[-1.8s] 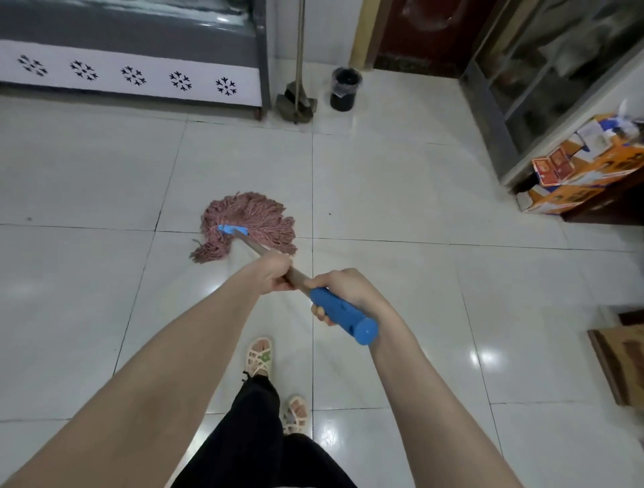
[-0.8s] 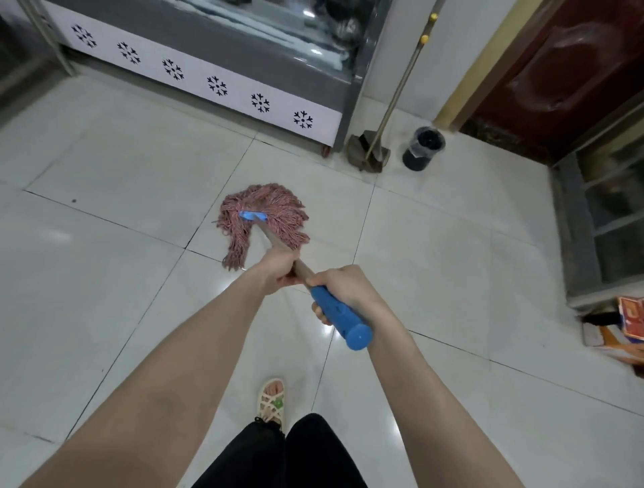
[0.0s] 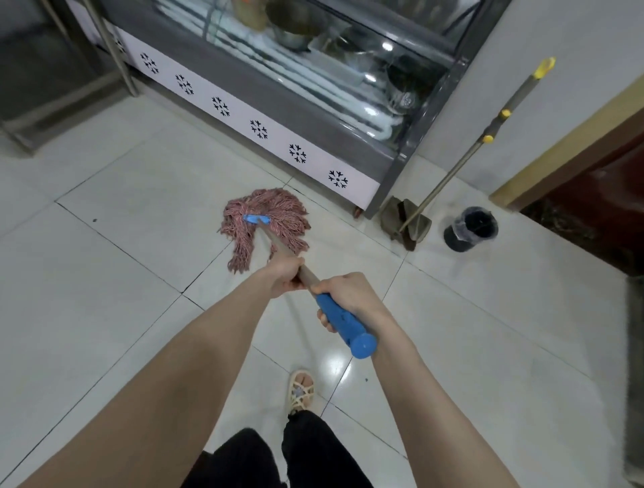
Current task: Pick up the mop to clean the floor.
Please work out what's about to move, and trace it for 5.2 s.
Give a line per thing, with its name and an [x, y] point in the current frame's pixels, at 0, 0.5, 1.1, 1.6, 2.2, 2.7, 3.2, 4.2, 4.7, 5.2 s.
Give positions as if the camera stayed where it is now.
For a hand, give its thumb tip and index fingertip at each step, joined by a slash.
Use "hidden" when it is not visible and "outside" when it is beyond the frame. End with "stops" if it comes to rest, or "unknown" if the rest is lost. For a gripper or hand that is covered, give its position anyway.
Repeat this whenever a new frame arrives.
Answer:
string mop with blue grip: [281, 247] [294, 166] [272, 76] [250, 86] [208, 120] [125, 88] [56, 60] [215, 142] [133, 174] [15, 142]
left hand: [304, 260]/[305, 261] [309, 184]/[309, 192] [285, 98]/[286, 106] [267, 107]/[267, 114] [229, 141]/[231, 142] [155, 110]/[158, 114] [90, 89]/[91, 85] [243, 162]/[246, 164] [182, 188]/[187, 194] [69, 163]/[77, 165]
right hand: [314, 290]/[319, 298] [324, 190]/[327, 192] [294, 86]/[298, 87] [285, 93]/[289, 97] [254, 121]/[260, 124] [165, 90]/[168, 91] [87, 66]/[88, 63] [253, 157]/[257, 161] [182, 176]/[194, 183] [37, 147]/[49, 150]

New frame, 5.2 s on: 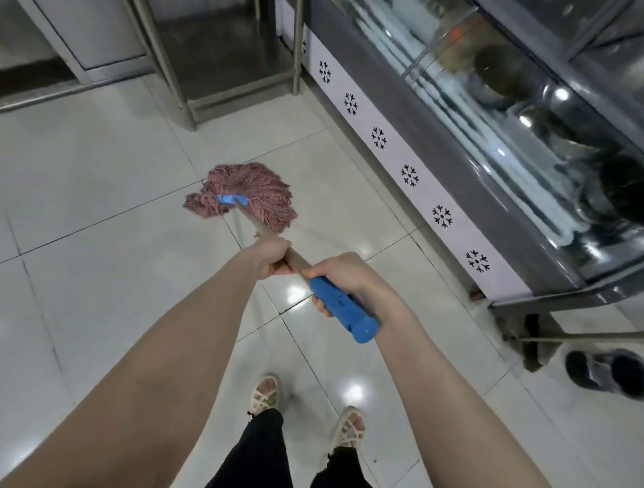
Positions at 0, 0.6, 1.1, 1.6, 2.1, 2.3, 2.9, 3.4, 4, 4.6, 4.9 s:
string mop with blue grip: [266, 231] [255, 268] outside outside outside outside outside outside outside outside outside
left hand: [289, 246]/[291, 244] [276, 282]/[278, 285] [382, 469]/[386, 480] outside outside outside outside outside outside outside outside
right hand: [305, 275]/[313, 280] [284, 329]/[288, 335] outside outside outside outside unknown

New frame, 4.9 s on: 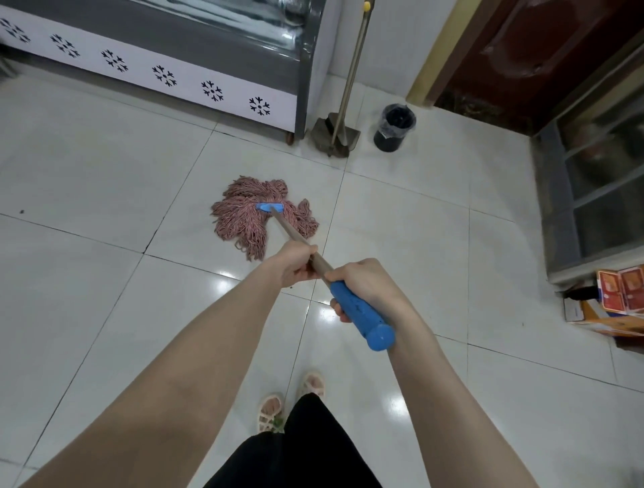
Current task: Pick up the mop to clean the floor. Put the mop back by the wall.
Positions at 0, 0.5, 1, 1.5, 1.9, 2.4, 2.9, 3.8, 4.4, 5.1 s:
string mop with blue grip: [296, 235] [290, 153] [307, 86] outside outside outside outside outside outside outside
left hand: [316, 249]/[318, 253] [308, 171]/[312, 172] [315, 81]/[318, 101] outside outside outside outside outside outside outside
right hand: [331, 278]/[333, 286] [318, 165]/[325, 167] outside/[325, 42] outside outside outside outside outside outside outside

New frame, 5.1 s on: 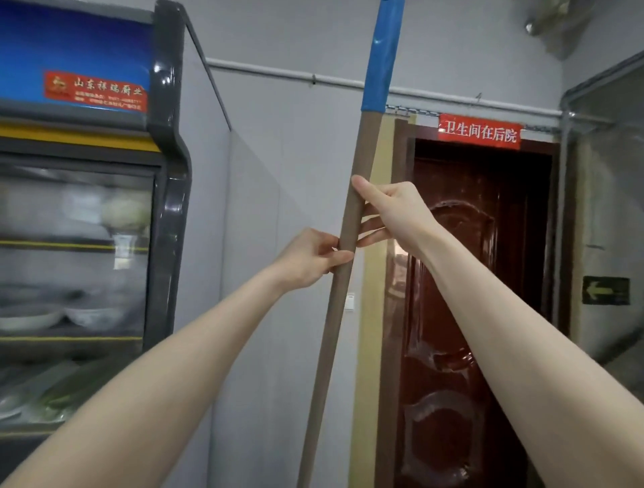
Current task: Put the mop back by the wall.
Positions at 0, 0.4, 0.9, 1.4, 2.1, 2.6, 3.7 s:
string mop with blue grip: [338, 292] [291, 289] [273, 344] [266, 387] [262, 400] [260, 401] [252, 409]
left hand: [348, 252]/[345, 263] [297, 268]/[299, 271] [272, 339]/[276, 337] [265, 382]/[268, 378] [263, 396]/[264, 395] [260, 396]/[262, 397] [254, 394]/[250, 393]
right hand: [352, 180]/[347, 206] [298, 225]/[297, 242] [274, 309]/[274, 319] [265, 351]/[266, 357] [262, 365]/[260, 371] [260, 361]/[259, 364] [259, 362]/[264, 361]

